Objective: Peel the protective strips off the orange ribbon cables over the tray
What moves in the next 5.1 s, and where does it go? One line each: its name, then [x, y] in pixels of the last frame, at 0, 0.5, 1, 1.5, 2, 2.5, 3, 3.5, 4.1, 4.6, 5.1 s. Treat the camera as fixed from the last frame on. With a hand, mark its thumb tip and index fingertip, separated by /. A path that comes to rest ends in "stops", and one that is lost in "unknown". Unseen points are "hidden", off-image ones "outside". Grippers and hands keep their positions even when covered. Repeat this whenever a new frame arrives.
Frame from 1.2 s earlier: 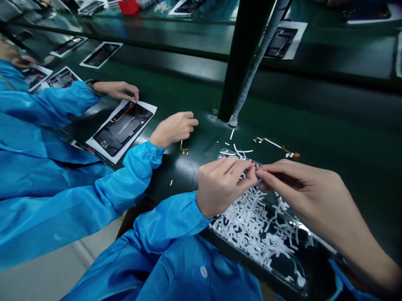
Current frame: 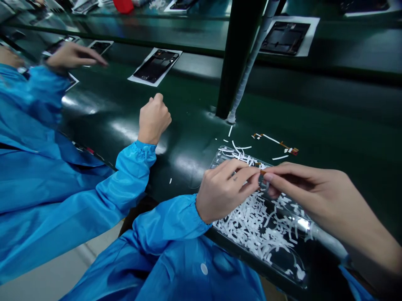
orange ribbon cable: [262, 173] [265, 169] [261, 173] [258, 174] [256, 174] [263, 177] [263, 180] [284, 183] [276, 186] [270, 183] [260, 175]
left hand: [256, 173]/[258, 172] [246, 173]/[252, 171] [255, 174]/[257, 173] [250, 172]/[252, 173] [248, 168]/[254, 168] [239, 161]/[246, 157] [260, 180]/[262, 178] [243, 177]/[245, 180] [271, 194]/[276, 181] [269, 188]/[275, 173] [260, 179]/[259, 177]
right hand: [265, 178]/[258, 177] [273, 174]/[269, 175] [264, 176]/[257, 175] [263, 177]/[258, 179] [262, 179]/[258, 177] [265, 182]/[262, 183] [267, 187]/[258, 183] unknown

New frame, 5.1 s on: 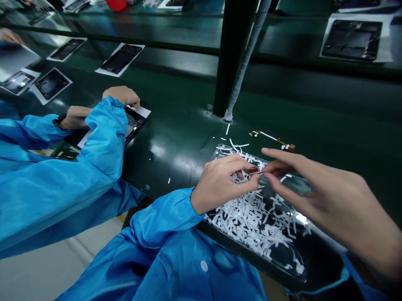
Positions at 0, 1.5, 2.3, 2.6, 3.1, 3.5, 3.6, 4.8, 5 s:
orange ribbon cable: [259, 172] [253, 160] [246, 167] [206, 154] [159, 135] stops
orange ribbon cable: [272, 139] [272, 139] [272, 139] [272, 139] [272, 139] [272, 139] [270, 137] [251, 173] [253, 154]
left hand: [258, 177]/[258, 175] [256, 165]/[257, 172] [242, 170]/[246, 173] [201, 159]/[205, 155] [150, 159]/[148, 151] [163, 159]/[169, 160] [173, 159]/[180, 163] [251, 154]/[252, 151] [250, 156]/[252, 152]
right hand: [272, 178]/[262, 154] [259, 172]/[259, 166] [273, 174]/[278, 175] [195, 149]/[199, 148] [168, 122]/[172, 120] [254, 129]/[262, 128] [252, 131]/[261, 129] [256, 157]/[252, 157] [256, 160]/[251, 157]

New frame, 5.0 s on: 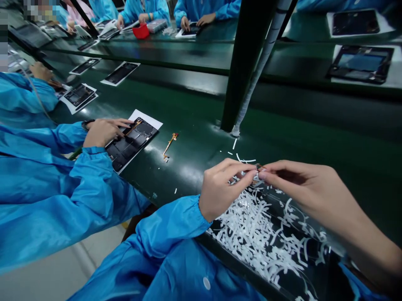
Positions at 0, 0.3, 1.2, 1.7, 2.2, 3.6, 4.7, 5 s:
orange ribbon cable: [259, 170] [253, 172] [256, 176] [252, 177] [253, 177] [255, 181] [269, 189] [273, 192]
left hand: [255, 172]/[257, 168] [249, 171]/[252, 170] [245, 177]/[251, 174] [245, 176]/[247, 176] [241, 175]/[247, 170] [255, 182]/[251, 180] [230, 183]/[234, 184] [265, 198]/[263, 180]
right hand: [261, 177]/[256, 173] [256, 177]/[250, 174] [259, 184]/[254, 180] [251, 183]/[248, 180] [256, 183]/[258, 184] [257, 184]/[253, 180] unknown

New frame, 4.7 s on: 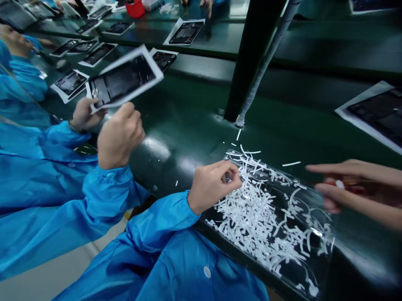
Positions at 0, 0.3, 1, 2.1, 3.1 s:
orange ribbon cable: [277, 182] [282, 184] [269, 178] [258, 172] [267, 171]
left hand: [234, 175]/[238, 176] [272, 191]/[271, 172] [267, 183]/[265, 180] [256, 170]/[257, 171] [259, 173]/[259, 154]

